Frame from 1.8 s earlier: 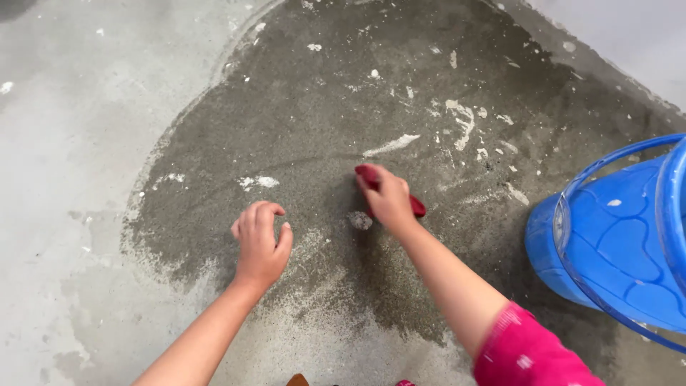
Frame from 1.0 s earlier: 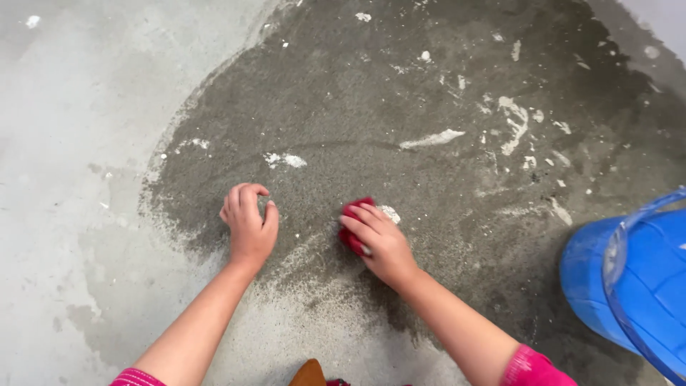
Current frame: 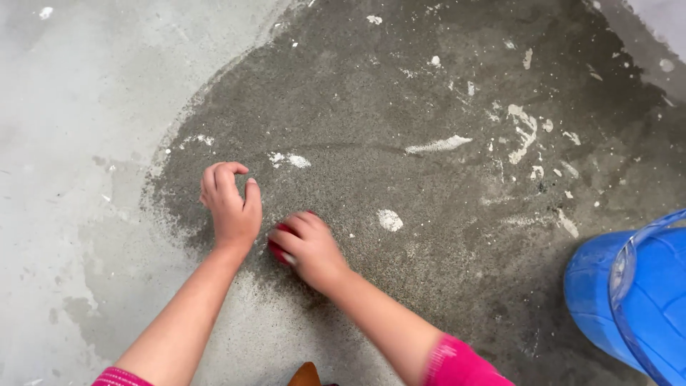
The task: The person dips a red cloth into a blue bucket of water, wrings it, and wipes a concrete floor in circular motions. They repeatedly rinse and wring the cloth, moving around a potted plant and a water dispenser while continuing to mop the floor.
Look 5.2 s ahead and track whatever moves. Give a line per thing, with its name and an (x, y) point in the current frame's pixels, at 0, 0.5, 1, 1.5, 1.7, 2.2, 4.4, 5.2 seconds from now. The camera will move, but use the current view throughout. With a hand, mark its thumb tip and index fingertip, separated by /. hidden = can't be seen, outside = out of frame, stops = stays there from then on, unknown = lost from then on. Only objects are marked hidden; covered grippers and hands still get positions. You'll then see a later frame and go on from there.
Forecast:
red cloth: (280, 243) (420, 315) outside (662, 264) (671, 303) (657, 289) outside outside
left hand: (250, 184)/(242, 173) (270, 181)/(263, 171) (365, 186)/(365, 168) outside outside outside unknown
right hand: (279, 252)/(272, 235) (421, 338)/(409, 322) outside outside (670, 274)/(684, 255) (650, 267)/(645, 249) outside outside

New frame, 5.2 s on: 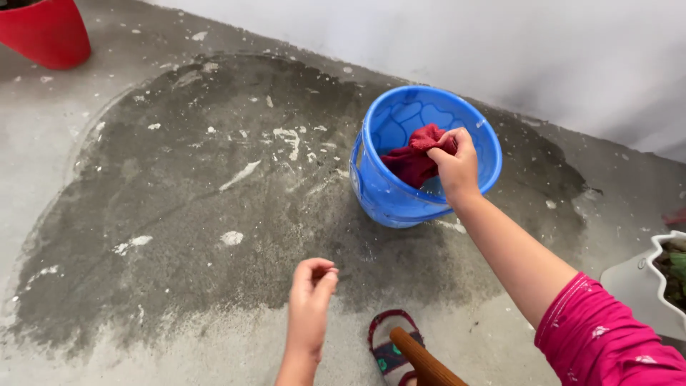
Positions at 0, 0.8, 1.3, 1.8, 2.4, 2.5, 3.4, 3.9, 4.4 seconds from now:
red cloth: (416, 157) (415, 166) (417, 168) (416, 168) (431, 169) (438, 169) (556, 320) (516, 328) (565, 282)
left hand: (327, 274)/(329, 267) (326, 284)/(326, 276) (317, 287)/(317, 280) (314, 289)/(313, 280) (311, 287)/(311, 277) (309, 284)/(310, 275) (399, 283)/(387, 252) (465, 254)/(459, 223) (456, 257)/(463, 238)
right hand: (430, 153)/(441, 147) (427, 160)/(437, 162) (427, 162)/(438, 163) (426, 161)/(437, 163) (446, 159)/(458, 159) (458, 159)/(473, 160) (575, 320)/(592, 307) (509, 356)/(520, 325) (548, 285)/(555, 278)

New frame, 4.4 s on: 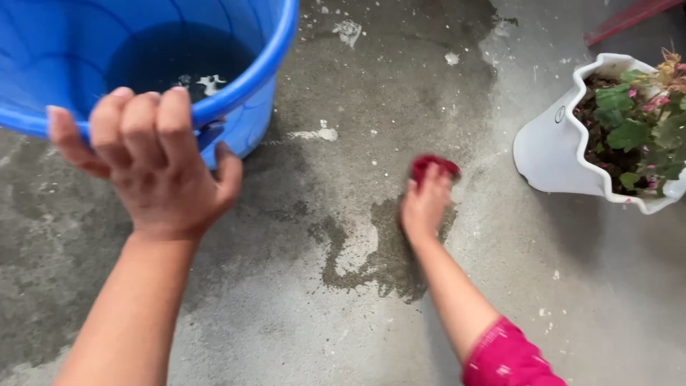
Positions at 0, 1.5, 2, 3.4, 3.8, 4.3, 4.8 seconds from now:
red cloth: (432, 172) (482, 166) (384, 265) (242, 150) (83, 348) (150, 245) (206, 161)
left hand: (194, 150)/(178, 112) (184, 167)/(175, 125) (226, 175)/(217, 114) outside outside outside outside
right hand: (410, 178)/(423, 168) (467, 180)/(468, 163) (405, 276)/(391, 262) (241, 181)/(232, 146) (132, 347)/(79, 349) (159, 278)/(139, 253) (214, 194)/(193, 164)

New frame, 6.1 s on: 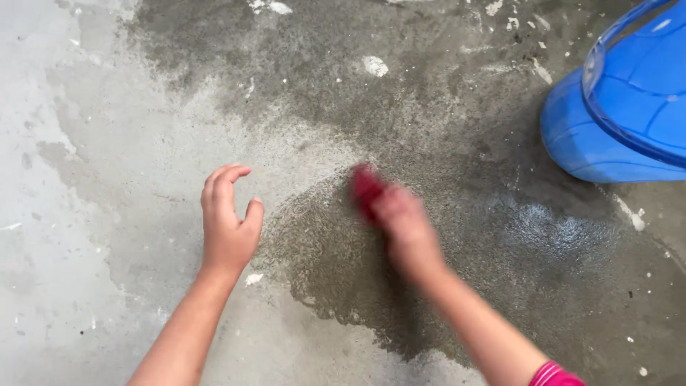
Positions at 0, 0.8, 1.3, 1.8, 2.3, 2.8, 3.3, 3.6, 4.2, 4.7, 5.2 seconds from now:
red cloth: (370, 193) (286, 233) (234, 156) (165, 126) (81, 76) (238, 50) (185, 146) (248, 86) (351, 111) (269, 222) (318, 151)
left hand: (256, 204)/(248, 173) (125, 240)/(89, 203) outside outside outside outside outside outside outside outside (29, 192)/(11, 166)
right hand: (397, 225)/(381, 208) (342, 232)/(300, 237) (269, 164)/(233, 162) (203, 157)/(180, 136) (110, 104)/(69, 68) (244, 81)/(220, 46) (232, 151)/(194, 150) (259, 123)/(228, 95) (347, 151)/(332, 117) (280, 220)/(259, 202) (316, 171)/(314, 142)

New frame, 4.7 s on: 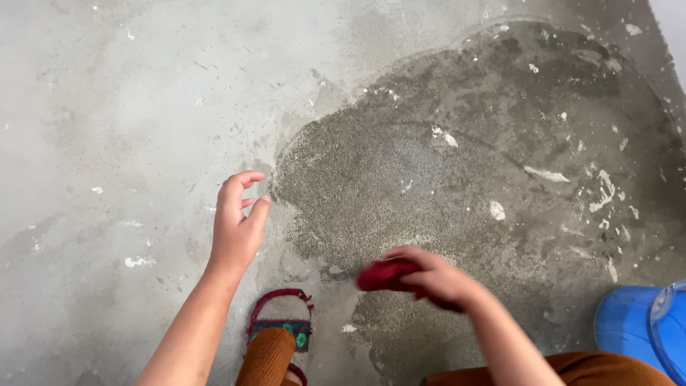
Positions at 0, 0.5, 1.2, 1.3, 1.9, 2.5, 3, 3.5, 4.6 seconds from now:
red cloth: (390, 276) (434, 236) (502, 241) (458, 241) (453, 232) (423, 139) (278, 215) (390, 191) outside
blue plastic bucket: (645, 330) (645, 330) (645, 330) (645, 330) (645, 330) (645, 330) (645, 330) (645, 330) outside
left hand: (266, 201)/(261, 178) (285, 199)/(282, 178) (287, 197)/(284, 176) (288, 196)/(286, 175) (275, 199)/(272, 178) (226, 210)/(222, 189) (218, 209)/(212, 188) (293, 189)/(292, 167) outside
right hand: (402, 280)/(385, 256) (425, 248)/(436, 229) (488, 249)/(494, 239) (452, 255)/(453, 243) (439, 241)/(443, 231) (422, 153)/(423, 138) (307, 221)/(285, 211) (408, 210)/(401, 188) outside

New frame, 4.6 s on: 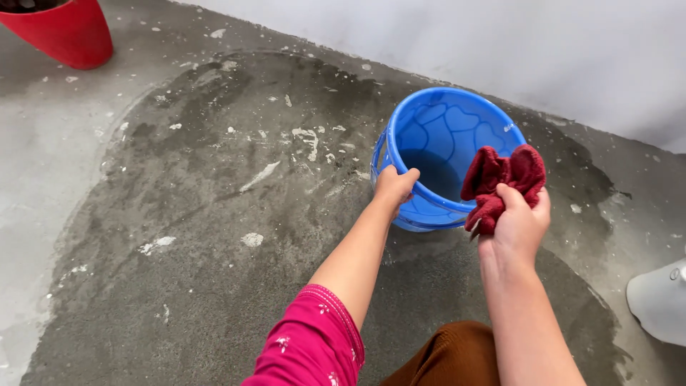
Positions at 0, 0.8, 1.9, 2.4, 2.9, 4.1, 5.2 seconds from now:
red cloth: (502, 184) (364, 198) (207, 237) (246, 230) (247, 242) (201, 204) (180, 198)
blue plastic bucket: (445, 159) (299, 217) (162, 256) (180, 231) stops
left hand: (418, 170)/(412, 176) (236, 223)/(233, 224) (102, 256)/(114, 254) (92, 255)/(106, 262) (81, 249)/(88, 252) (77, 256)/(82, 257) (80, 251)/(85, 255)
right hand: (505, 186)/(522, 169) (367, 197)/(369, 167) (204, 220)/(203, 211) (244, 259)/(235, 245) (224, 277)/(218, 233) (224, 193)/(207, 190) (201, 177)/(188, 176)

